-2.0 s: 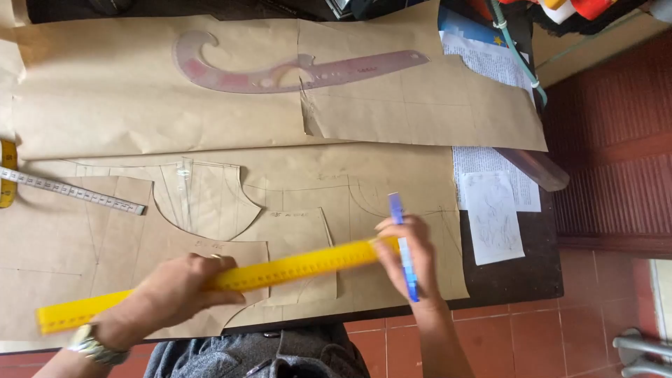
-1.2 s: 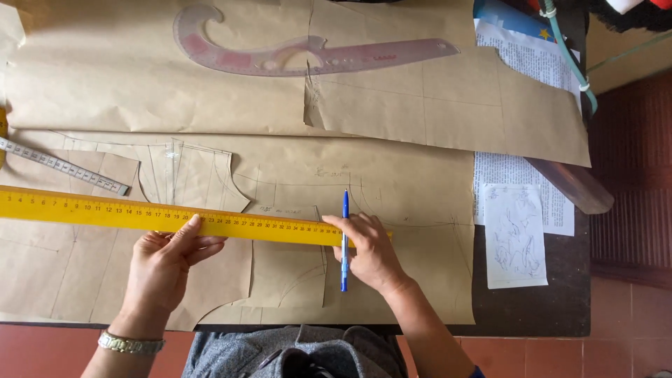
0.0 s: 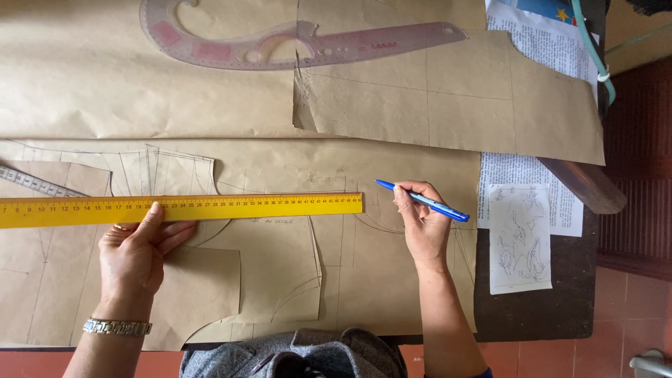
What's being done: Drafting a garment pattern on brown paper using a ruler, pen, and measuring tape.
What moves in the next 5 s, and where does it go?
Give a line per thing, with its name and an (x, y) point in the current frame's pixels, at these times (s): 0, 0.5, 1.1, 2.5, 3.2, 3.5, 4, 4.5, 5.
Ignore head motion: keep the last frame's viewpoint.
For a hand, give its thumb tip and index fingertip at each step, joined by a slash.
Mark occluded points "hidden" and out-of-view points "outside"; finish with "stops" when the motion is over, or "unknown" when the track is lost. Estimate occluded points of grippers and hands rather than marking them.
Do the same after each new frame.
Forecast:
yellow straight ruler: (181, 208) (184, 208) (186, 208) (182, 211) (175, 209) (179, 201) (187, 186) (207, 172) (207, 171)
blue ballpoint pen: (423, 201) (414, 197) (404, 193) (396, 191) (423, 193) (449, 213) (394, 238) (376, 231) (370, 226)
left hand: (160, 208)/(161, 209) (162, 207)/(161, 208) (162, 208)/(163, 209) (161, 210)/(163, 212) (128, 203)/(131, 211) unknown
right hand: (398, 192)/(398, 187) (394, 189)/(393, 190) (386, 187)/(383, 189) (376, 186)/(377, 191) (407, 182)/(402, 184) (439, 199)/(436, 192) (390, 224)/(386, 215) (374, 220)/(374, 210) (367, 217)/(369, 206)

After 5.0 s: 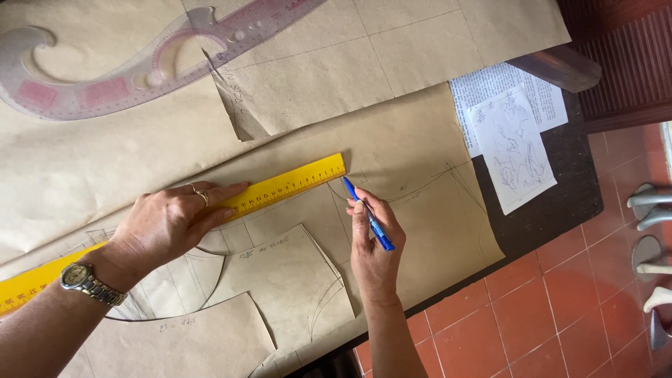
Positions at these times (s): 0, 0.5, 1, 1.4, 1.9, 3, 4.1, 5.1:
yellow straight ruler: (168, 232) (167, 235) (167, 236) (168, 236) (168, 239) (168, 242) (154, 249) (112, 301)
blue ballpoint pen: (368, 213) (363, 213) (369, 212) (364, 213) (361, 212) (348, 218) (264, 296) (509, 343)
left hand: (226, 210)/(242, 183) (228, 212)/(241, 186) (227, 212)/(240, 186) (228, 212)/(241, 186) (229, 213)/(241, 187) (232, 215)/(243, 192) (217, 222)/(226, 188) (158, 280)/(158, 241)
right hand: (361, 206)/(357, 192) (356, 206)/(351, 190) (362, 204)/(358, 190) (357, 204)/(352, 191) (353, 204)/(348, 191) (338, 208)/(333, 196) (244, 286)/(230, 280) (503, 334)/(489, 315)

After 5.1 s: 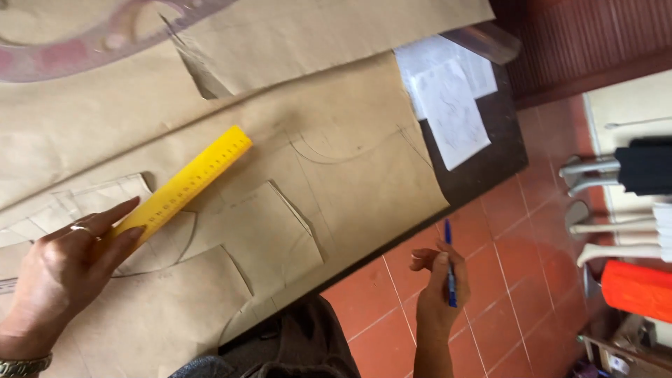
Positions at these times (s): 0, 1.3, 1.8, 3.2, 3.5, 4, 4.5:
yellow straight ruler: (89, 257) (309, 250) (395, 131) (360, 138) (365, 142) (366, 156) (336, 171)
blue ballpoint pen: (449, 262) (432, 208) (458, 185) (422, 216) (423, 221) (423, 233) (401, 235)
plain tan bodice pattern piece: (116, 325) (116, 325) (116, 325) outside outside outside outside
left hand: (134, 238)/(131, 202) (277, 255)/(272, 273) (196, 264)/(159, 234) (114, 321)/(115, 275) (83, 305)/(76, 302) outside outside
right hand: (444, 256)/(434, 244) (415, 245)/(417, 206) (437, 198)/(443, 180) (397, 226)/(410, 207) (398, 230)/(411, 212) (398, 239)/(409, 223) (377, 247)/(385, 228)

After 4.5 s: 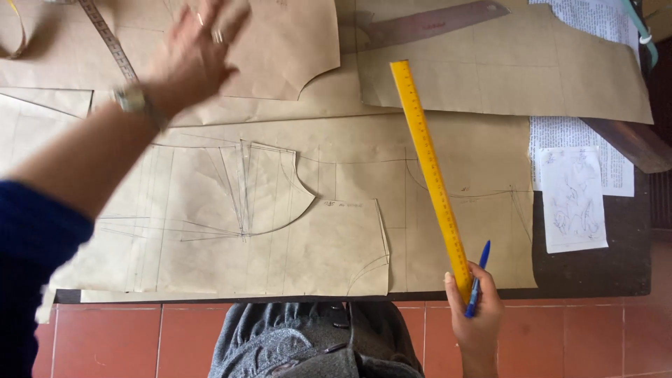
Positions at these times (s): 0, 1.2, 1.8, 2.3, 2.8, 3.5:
yellow straight ruler: (437, 194) (420, 189) (421, 180) (416, 184) (378, 160) (461, 131)
blue ballpoint pen: (478, 279) (461, 269) (459, 260) (458, 265) (430, 232) (491, 221)
darted bodice pattern piece: (173, 226) (154, 233) (115, 189) (80, 150) stops
brown wooden pencil: hidden hidden (142, 263) (142, 263) (156, 251) (389, 137)
left hand: (236, 69)/(249, 10) (140, 180)/(135, 161) unknown
right hand: (449, 279)/(463, 267) (432, 270)/(444, 262) (428, 260)/(442, 252) (430, 265)/(444, 257) (404, 239)/(418, 227) (461, 221)/(475, 213)

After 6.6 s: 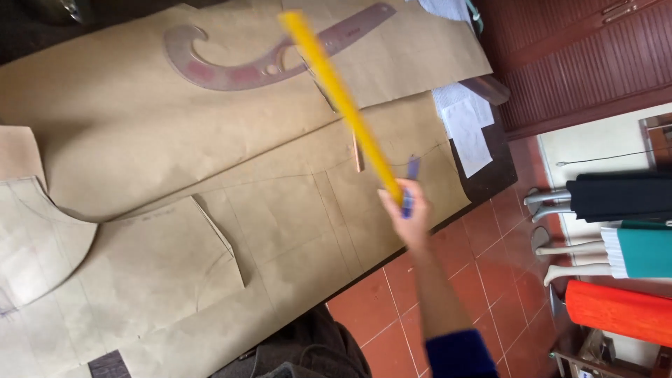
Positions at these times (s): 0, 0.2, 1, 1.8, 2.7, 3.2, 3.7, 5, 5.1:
yellow straight ruler: (365, 139) (410, 161) hidden (359, 356) (385, 355) (382, 352) (395, 363) stops
blue ballpoint pen: (410, 187) (462, 202) (440, 172) (379, 167) (388, 243) (387, 236) (391, 243) stops
right hand: (380, 195)/(396, 181) (430, 214)/(447, 199) (435, 180)/(425, 173) (375, 173)/(365, 173) (377, 256)/(376, 253) (376, 250)/(370, 248) (380, 260)/(374, 258) stops

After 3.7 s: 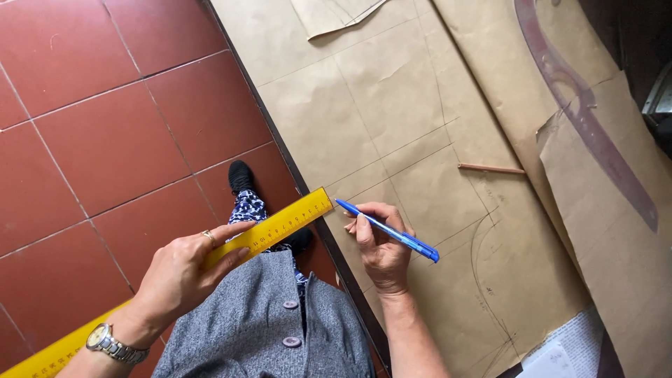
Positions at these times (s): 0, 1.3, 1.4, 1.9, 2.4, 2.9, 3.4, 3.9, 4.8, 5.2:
yellow straight ruler: (178, 281) (185, 278) (186, 278) (186, 277) (186, 277) (187, 275) (157, 248) (150, 236) (158, 230) (159, 230)
blue ballpoint pen: (387, 231) (388, 236) (388, 236) (387, 236) (385, 236) (385, 236) (403, 214) (362, 190) stops
left hand: (245, 254)/(249, 223) (246, 253)/(251, 224) (246, 252)/(251, 224) (247, 252)/(251, 225) (246, 252)/(251, 224) (245, 252)/(250, 224) (223, 222)/(228, 190) (220, 209)/(228, 181) stops
right hand: (358, 217)/(358, 210) (358, 223)/(353, 217) (357, 223)/(354, 218) (356, 223)/(353, 218) (355, 223)/(352, 218) (354, 223)/(352, 217) (374, 199)/(370, 197) (335, 178)/(330, 174) stops

